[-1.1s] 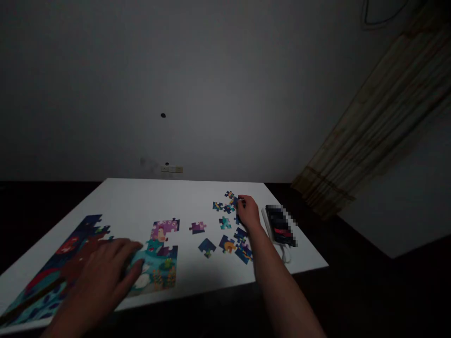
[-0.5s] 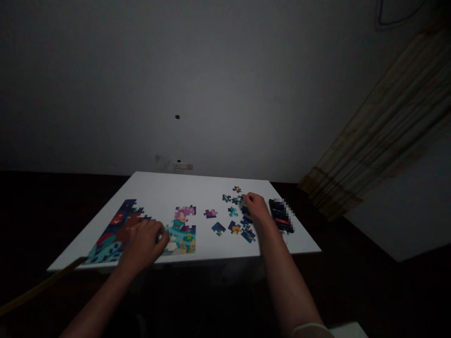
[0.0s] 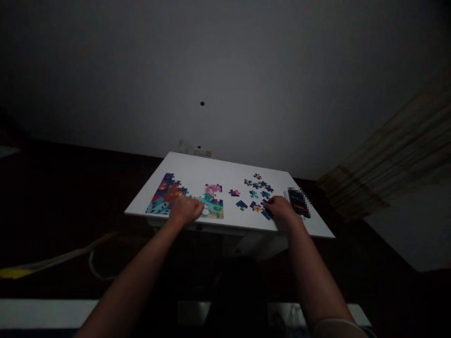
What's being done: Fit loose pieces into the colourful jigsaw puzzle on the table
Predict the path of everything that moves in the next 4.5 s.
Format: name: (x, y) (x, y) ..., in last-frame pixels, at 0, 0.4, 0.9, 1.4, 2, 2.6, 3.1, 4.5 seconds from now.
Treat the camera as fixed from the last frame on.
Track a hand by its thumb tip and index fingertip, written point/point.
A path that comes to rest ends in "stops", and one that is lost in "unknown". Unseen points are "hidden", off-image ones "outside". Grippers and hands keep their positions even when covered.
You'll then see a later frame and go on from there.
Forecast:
dark blue jigsaw piece: (267, 213) (267, 213) (242, 198) (182, 185) (180, 186) (179, 178) stops
left hand: (199, 202)/(195, 210) (204, 207)/(201, 212) (182, 197)/(180, 202) (158, 195)/(159, 201) (157, 196)/(157, 205) stops
right hand: (264, 204)/(267, 206) (263, 205)/(265, 202) (242, 190)/(245, 191) (187, 185)/(186, 184) (186, 187)/(184, 184) (182, 179)/(183, 178) (180, 178)/(178, 177) (176, 181)/(173, 181)

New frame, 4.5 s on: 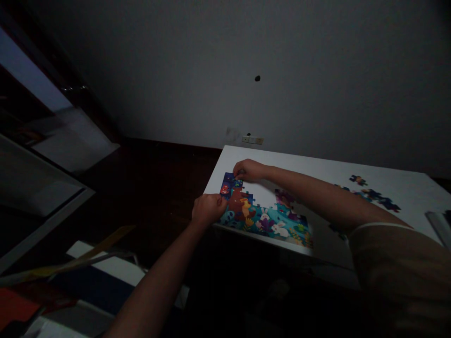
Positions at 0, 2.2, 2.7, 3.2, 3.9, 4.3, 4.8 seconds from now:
turquoise jigsaw piece: (357, 210) (357, 210) (348, 207) (343, 200) (245, 180) stops
left hand: (222, 200)/(219, 209) (211, 178)/(211, 185) (209, 179)/(209, 187) (209, 179)/(208, 188) (211, 180)/(209, 190) stops
right hand: (237, 179)/(233, 179) (376, 221)/(378, 219) (350, 214)/(352, 209) (341, 203)/(347, 200) (247, 179)/(245, 176) stops

